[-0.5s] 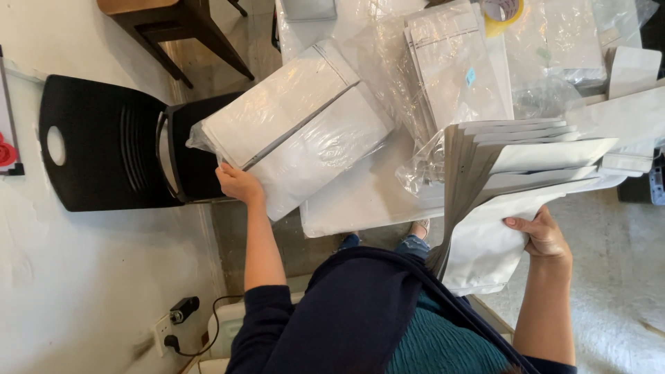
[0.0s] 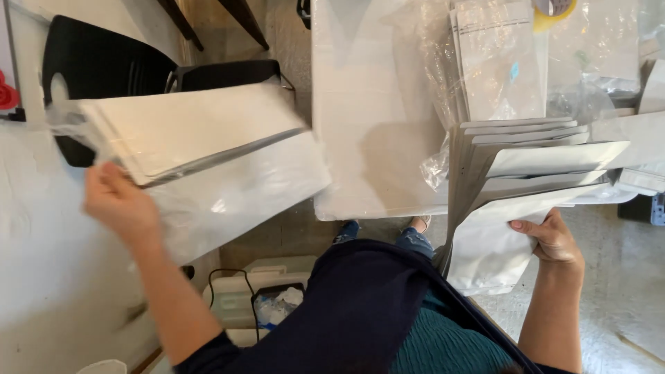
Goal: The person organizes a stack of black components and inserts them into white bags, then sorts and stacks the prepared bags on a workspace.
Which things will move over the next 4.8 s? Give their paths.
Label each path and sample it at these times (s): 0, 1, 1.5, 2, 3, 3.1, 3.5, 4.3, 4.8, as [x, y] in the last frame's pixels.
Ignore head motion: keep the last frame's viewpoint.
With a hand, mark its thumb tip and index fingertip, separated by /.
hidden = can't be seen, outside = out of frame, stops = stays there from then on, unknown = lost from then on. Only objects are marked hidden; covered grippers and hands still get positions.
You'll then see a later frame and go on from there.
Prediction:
plastic-wrapped pack of white bags: [203, 166] [214, 117] stops
loose stack of white bags: [514, 203] [411, 191] [534, 247] [446, 225] [451, 228] [451, 230] [446, 229] [446, 214] [446, 207]
clear plastic pack of white bags with blue label: [497, 71] [497, 71] [497, 71] [497, 71] [497, 71] [499, 102] [480, 92] [500, 85] [494, 89]
left hand: [104, 166]/[126, 177] [265, 147]/[264, 142] [428, 148]/[433, 147] [418, 145]/[418, 151] [448, 170]/[429, 155] [448, 181]/[428, 157] [445, 155]/[431, 143] [486, 113]/[462, 72] [460, 111]/[456, 89]
right hand: [510, 225]/[514, 215] [433, 211]/[430, 193] [488, 258]/[496, 251] [454, 218]/[451, 204] [449, 210]/[445, 199] [448, 211]/[445, 199] [447, 212]/[445, 201] [449, 204]/[447, 192] [454, 201]/[451, 188]

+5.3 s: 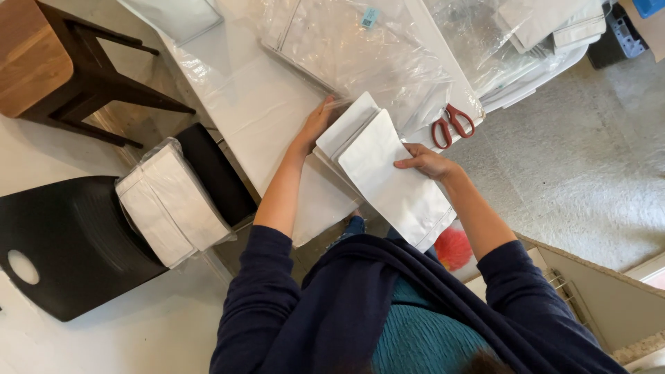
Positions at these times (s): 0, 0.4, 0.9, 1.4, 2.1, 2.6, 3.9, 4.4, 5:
loose stack of white bags: [389, 175] [402, 193] [439, 215] [493, 194] [495, 190] [304, 170] [279, 152] stops
clear plastic pack of white bags with blue label: [359, 57] [352, 58] [345, 71] [349, 74] [350, 74] [350, 74] [343, 70] [344, 65] [344, 63]
left hand: [337, 98]/[336, 97] [321, 107]/[330, 105] [312, 128]/[313, 127] [396, 139]/[424, 94] [387, 153]/[389, 127] [305, 201]/[260, 178] [346, 165]/[332, 139] [336, 153]/[323, 135] [322, 127]/[302, 117]
right hand: [389, 166]/[384, 155] [405, 181]/[396, 171] [449, 204]/[438, 190] [512, 194]/[509, 174] [514, 190]/[514, 176] [318, 158]/[310, 136] [359, 112]/[378, 79] [330, 108]/[358, 97] [366, 107]/[376, 88]

